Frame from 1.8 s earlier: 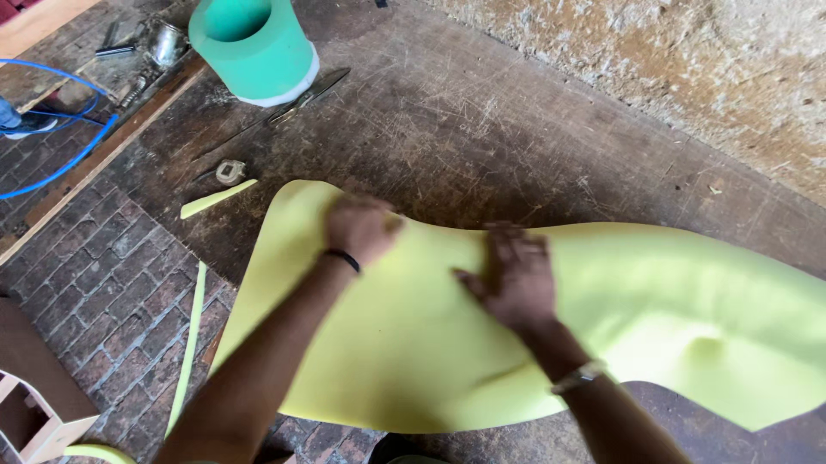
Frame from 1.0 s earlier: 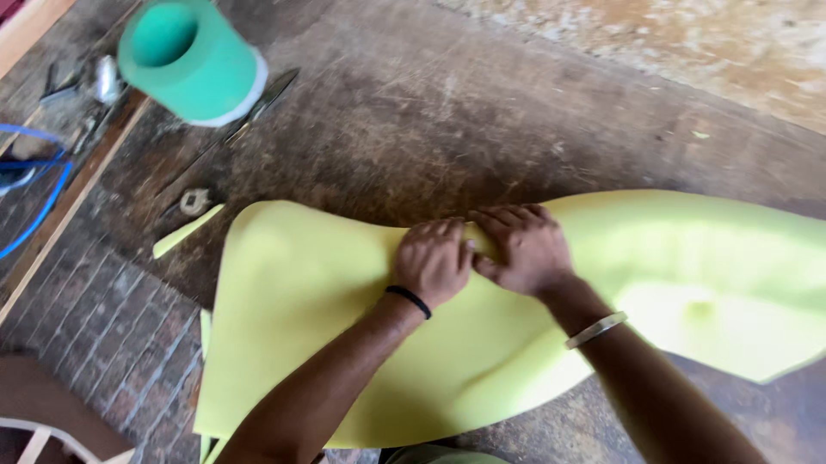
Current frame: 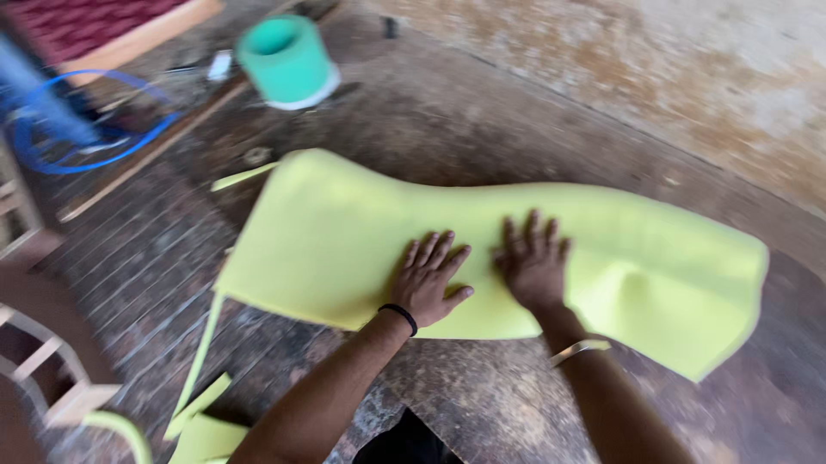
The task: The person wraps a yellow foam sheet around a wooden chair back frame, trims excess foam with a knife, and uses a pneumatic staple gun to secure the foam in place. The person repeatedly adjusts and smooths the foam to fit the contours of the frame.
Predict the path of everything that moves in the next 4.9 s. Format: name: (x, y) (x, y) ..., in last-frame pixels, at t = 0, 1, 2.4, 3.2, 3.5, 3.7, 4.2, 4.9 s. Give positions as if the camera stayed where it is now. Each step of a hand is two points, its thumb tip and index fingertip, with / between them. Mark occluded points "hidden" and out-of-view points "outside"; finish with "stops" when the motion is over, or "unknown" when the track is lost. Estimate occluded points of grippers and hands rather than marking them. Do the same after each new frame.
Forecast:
curved wooden frame covered in yellow foam: (490, 258) (434, 264) (359, 253) (299, 256) (277, 240) stops
long flat steel blade: (264, 140) (264, 140) (293, 148) (301, 180) (251, 201) (253, 203) (220, 277) (245, 268)
left hand: (469, 287)/(463, 244) (317, 282)/(316, 243) (273, 178)/(275, 159) (275, 213)/(284, 205) (265, 267)/(275, 257) (266, 290)/(273, 282) (274, 302)/(287, 307) (264, 280)/(273, 281)
right hand: (495, 252)/(510, 214) (348, 270)/(372, 235) (304, 217)/(348, 190) (259, 251)/(312, 234) (249, 264)/(279, 249) (250, 292)/(264, 278) (255, 297)/(261, 286) (265, 259)/(271, 258)

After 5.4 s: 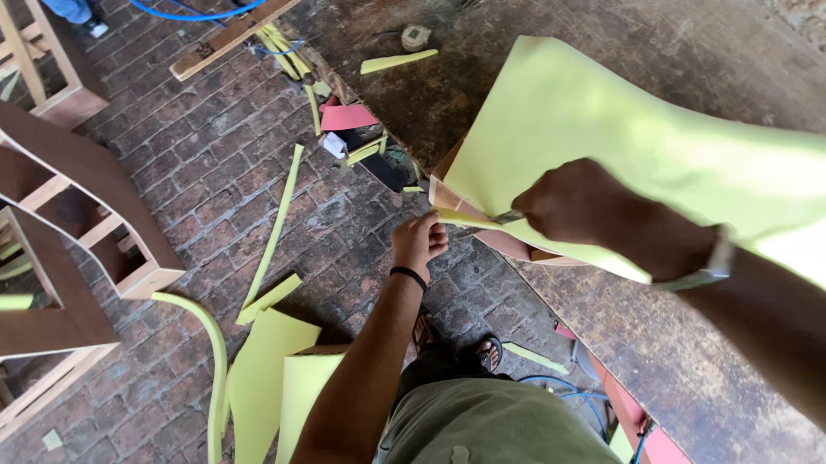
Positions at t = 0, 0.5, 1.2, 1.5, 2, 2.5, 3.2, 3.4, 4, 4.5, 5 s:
long flat steel blade: (508, 217) (574, 231) (603, 253) (672, 252) (709, 236) (817, 209) outside outside outside outside outside
wide tapered yellow foam offcut: hidden hidden hidden hidden hidden hidden hidden hidden (748, 331) (750, 353) (750, 353)
small yellow foam sliver: (465, 219) (432, 218) (469, 277) stops
left hand: (434, 211)/(439, 217) (429, 237)/(439, 244) (611, 264)/(585, 259) (645, 264)/(631, 264) (663, 278)/(653, 280) (721, 296)/(700, 296) (686, 300)/(671, 301) (671, 302)/(653, 300) (671, 309)/(656, 312) (759, 401)/(741, 418) (697, 328)/(694, 333)
right hand: (534, 209)/(522, 209) (649, 232)/(625, 216) (652, 229)/(619, 232) (706, 238)/(679, 212) (784, 210)/(733, 210) outside outside outside outside outside (777, 372)/(760, 357)

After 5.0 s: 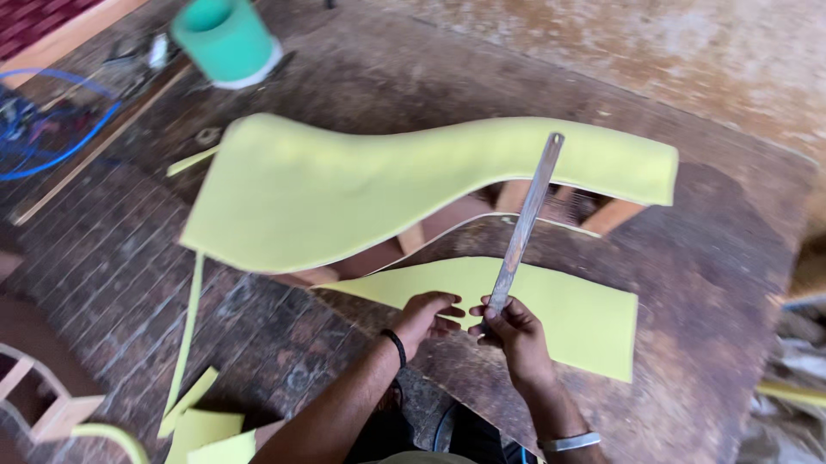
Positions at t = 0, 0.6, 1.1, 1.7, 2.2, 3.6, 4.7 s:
curved wooden frame covered in yellow foam: (394, 187) (399, 185) (369, 170) (357, 182) (280, 205) (372, 230) (363, 225)
long flat steel blade: (525, 226) (427, 177) (430, 141) (393, 117) (504, 293) (402, 370) (383, 334)
left hand: (449, 298)/(458, 303) (236, 207)/(203, 188) (232, 248)/(226, 258) (123, 231)/(124, 215) (175, 247)/(184, 203) (362, 348)/(357, 347) (313, 317)/(324, 324)
right hand: (493, 313)/(486, 305) (398, 222)/(400, 217) (396, 194)/(399, 187) (404, 176)/(399, 172) (412, 351)/(414, 343) (325, 398)/(320, 396) (328, 375)/(325, 371)

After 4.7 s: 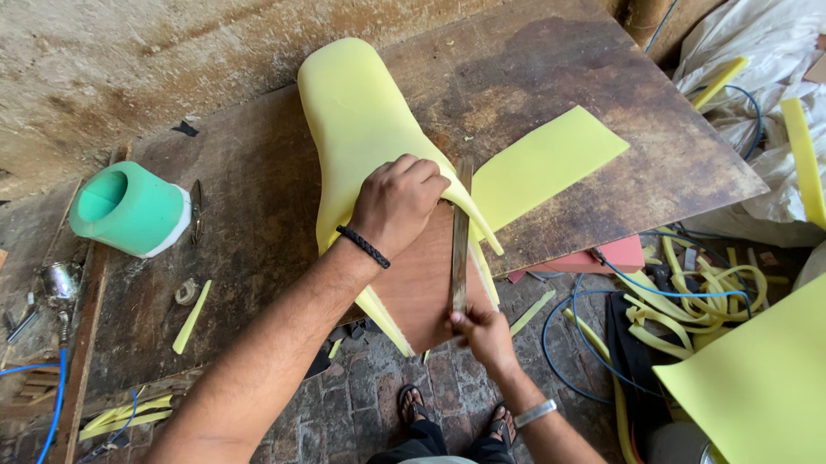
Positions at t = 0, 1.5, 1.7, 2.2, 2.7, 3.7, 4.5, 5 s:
long flat steel blade: (461, 245) (425, 225) (412, 206) (389, 220) (385, 261) (374, 266) (406, 321) (410, 337)
long yellow foam strip: (471, 213) (432, 174) (444, 135) (440, 100) (257, 115) (264, 207) (290, 281) (257, 335)
left hand: (433, 189)/(443, 187) (388, 184)/(382, 179) (385, 182)/(377, 177) (364, 166)/(351, 159) (286, 150)/(249, 138) (351, 274)/(341, 284) (332, 288)/(331, 292) (247, 343)/(256, 349)
right hand: (456, 313)/(450, 315) (440, 290)/(438, 291) (434, 290)/(435, 291) (424, 293)/(426, 290) (419, 301)/(421, 299) (425, 326)/(429, 321) (449, 367)/(454, 361) (451, 368)/(454, 360)

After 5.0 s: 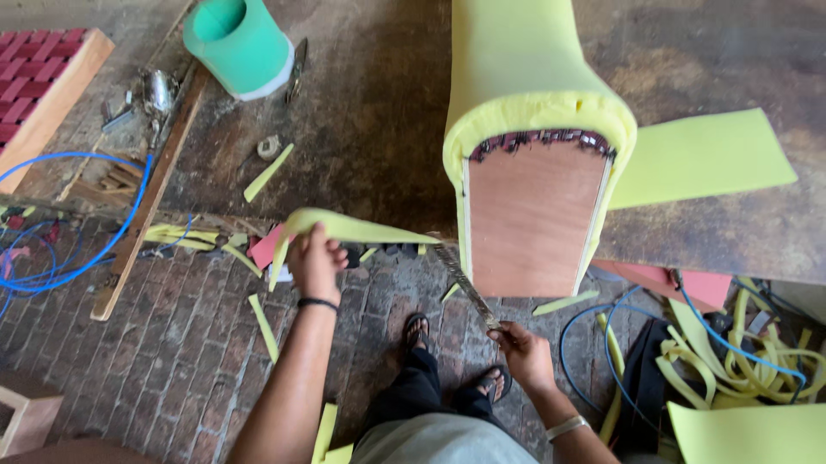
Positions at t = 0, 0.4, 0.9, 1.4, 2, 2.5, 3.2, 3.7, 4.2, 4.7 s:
curved wooden frame covered in yellow foam: (529, 97) (529, 97) (536, 79) (489, 86) (414, 127) (412, 123) (384, 121) (418, 109) stops
long flat steel blade: (465, 286) (667, 93) (710, 40) (610, 3) (458, 145) (455, 116) (392, 119) (411, 135) (479, 153) (479, 153)
long yellow foam strip: (329, 224) (287, 308) stops
left hand: (318, 228)/(324, 237) (353, 230)/(355, 225) (568, 127)/(566, 89) (471, 117)/(482, 94) (353, 169)/(333, 143) (367, 166)/(330, 131) (389, 207)/(359, 182) (391, 224)/(375, 198) (237, 218)/(240, 206) (153, 207)/(149, 201)
right hand: (493, 332)/(498, 325) (596, 218)/(598, 215) (668, 109)/(656, 104) (535, 107)/(530, 97) (431, 189)/(427, 193) (430, 186)/(428, 187) (397, 176)/(398, 179) (403, 176)/(401, 170) (271, 150)/(279, 149) (176, 156)/(180, 156)

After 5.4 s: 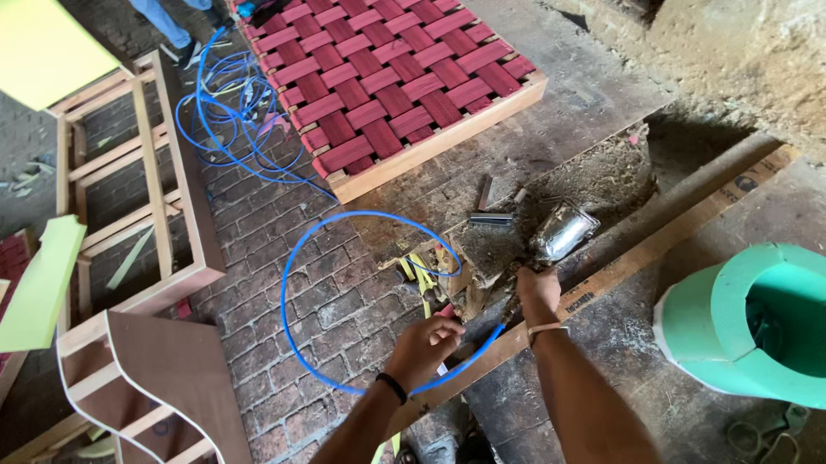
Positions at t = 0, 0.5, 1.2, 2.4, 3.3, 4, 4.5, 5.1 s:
metal spray gun with canister: (552, 245) (559, 245) outside hidden outside (594, 388) (606, 364) (595, 345)
blue air hose: (336, 384) (336, 384) (161, 448) outside outside outside outside (484, 452)
left hand: (455, 339)/(459, 331) (422, 376)/(427, 370) outside outside outside (568, 460)/(554, 427) (565, 425)/(557, 391) outside/(584, 459)
right hand: (522, 269)/(535, 272) (534, 261)/(556, 264) outside outside outside (562, 462)/(587, 439) outside outside

